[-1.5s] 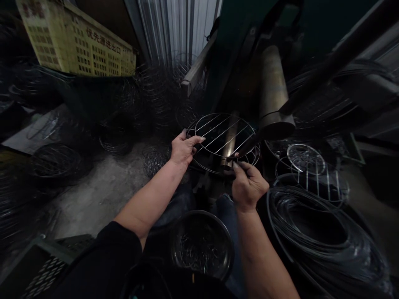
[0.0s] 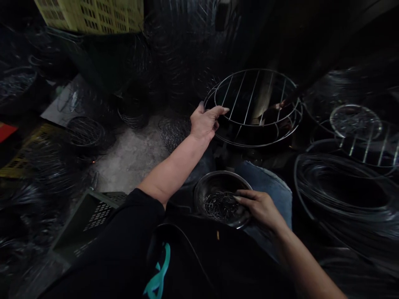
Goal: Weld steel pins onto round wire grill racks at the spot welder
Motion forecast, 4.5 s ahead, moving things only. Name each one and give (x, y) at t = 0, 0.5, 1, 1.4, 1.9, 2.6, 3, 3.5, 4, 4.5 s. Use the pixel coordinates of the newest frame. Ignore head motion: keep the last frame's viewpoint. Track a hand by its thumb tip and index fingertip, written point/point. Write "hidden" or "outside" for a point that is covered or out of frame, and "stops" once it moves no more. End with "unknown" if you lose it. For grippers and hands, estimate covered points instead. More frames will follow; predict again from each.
round wire grill rack: (254, 107) (255, 107) (255, 107) (254, 106) (259, 96) (265, 88) (265, 86) (266, 89) (264, 90) (267, 97)
small bent steel pin: (230, 195) (278, 203) (287, 204) (277, 197) (266, 121) (270, 113) (272, 111) (273, 113) (263, 209) (273, 122)
left hand: (228, 107)/(202, 99) (229, 109)/(203, 101) (231, 108)/(206, 100) (230, 107)/(207, 99) (238, 101)/(218, 91) (243, 92)/(225, 84) (244, 88)/(225, 82) (245, 88)/(223, 80) (234, 81)/(224, 73) (239, 97)/(223, 91)
right hand: (233, 196)/(230, 194) (283, 204)/(279, 202) (294, 208)/(285, 207) (297, 204)/(283, 206) (265, 122)/(261, 121) (271, 117)/(273, 121) (273, 113)/(274, 116) (274, 112)/(274, 115) (274, 215)/(265, 212) (277, 126)/(271, 125)

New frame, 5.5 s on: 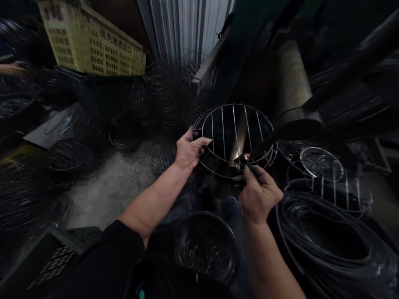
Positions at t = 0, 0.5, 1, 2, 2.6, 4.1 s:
round wire grill rack: (235, 140) (236, 141) (234, 142) (229, 152) (232, 153) (234, 141)
small bent steel pin: hidden hidden hidden hidden (208, 247) (243, 162)
left hand: (212, 139)/(201, 127) (213, 139)/(201, 126) (212, 137)/(202, 128) (202, 148)/(192, 141) (210, 154)/(195, 150) (213, 141)/(201, 132)
right hand: (244, 166)/(246, 167) (244, 170)/(245, 170) (244, 165)/(246, 166) (206, 257)/(198, 257) (213, 254)/(204, 254) (245, 164)/(246, 164)

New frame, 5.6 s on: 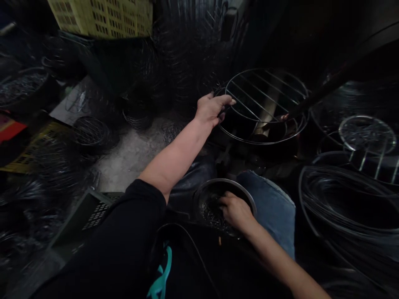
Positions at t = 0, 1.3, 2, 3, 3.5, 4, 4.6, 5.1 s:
round wire grill rack: hidden (264, 115) (267, 113) (270, 100) (269, 99) (269, 104) (273, 105) (272, 107)
small bent steel pin: hidden hidden (277, 148) (272, 129) (276, 125) (271, 131) hidden hidden

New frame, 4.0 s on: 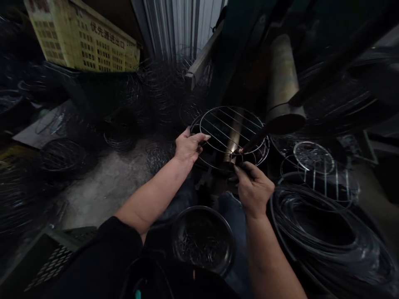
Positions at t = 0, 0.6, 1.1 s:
right hand: (237, 166)/(236, 165) (249, 171)/(251, 164) (252, 165)/(252, 161)

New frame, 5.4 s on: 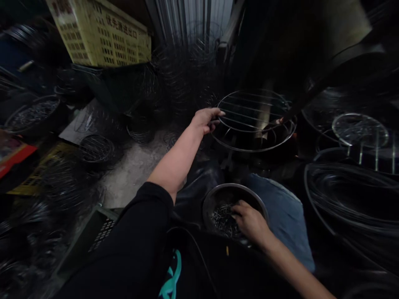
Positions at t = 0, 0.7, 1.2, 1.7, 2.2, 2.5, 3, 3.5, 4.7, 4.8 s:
round wire grill rack: hidden (256, 125) (252, 124) (255, 121) (258, 118) (260, 118) (263, 112) stops
small bent steel pin: hidden (254, 212) (273, 192) (297, 167) (266, 148) (271, 143) (274, 133) (275, 127) hidden hidden
right hand: (235, 217)/(228, 217) (259, 214)/(254, 213) unknown

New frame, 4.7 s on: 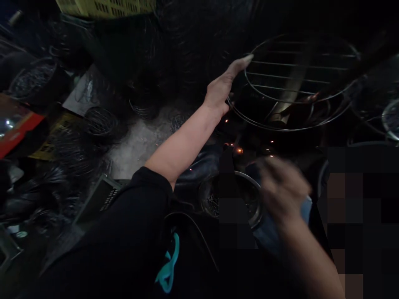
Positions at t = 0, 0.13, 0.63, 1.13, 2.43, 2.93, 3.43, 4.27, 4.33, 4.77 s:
round wire grill rack: (295, 78) (295, 78) (288, 81) (295, 78) hidden hidden (289, 92) (301, 79) (301, 78) (299, 73)
small bent steel pin: hidden hidden (248, 202) (311, 208) hidden hidden (305, 134) (304, 116) (303, 113) (301, 103)
right hand: (257, 161)/(255, 157) (224, 193)/(219, 192) (255, 203)/(251, 202) (315, 209)/(310, 206) unknown

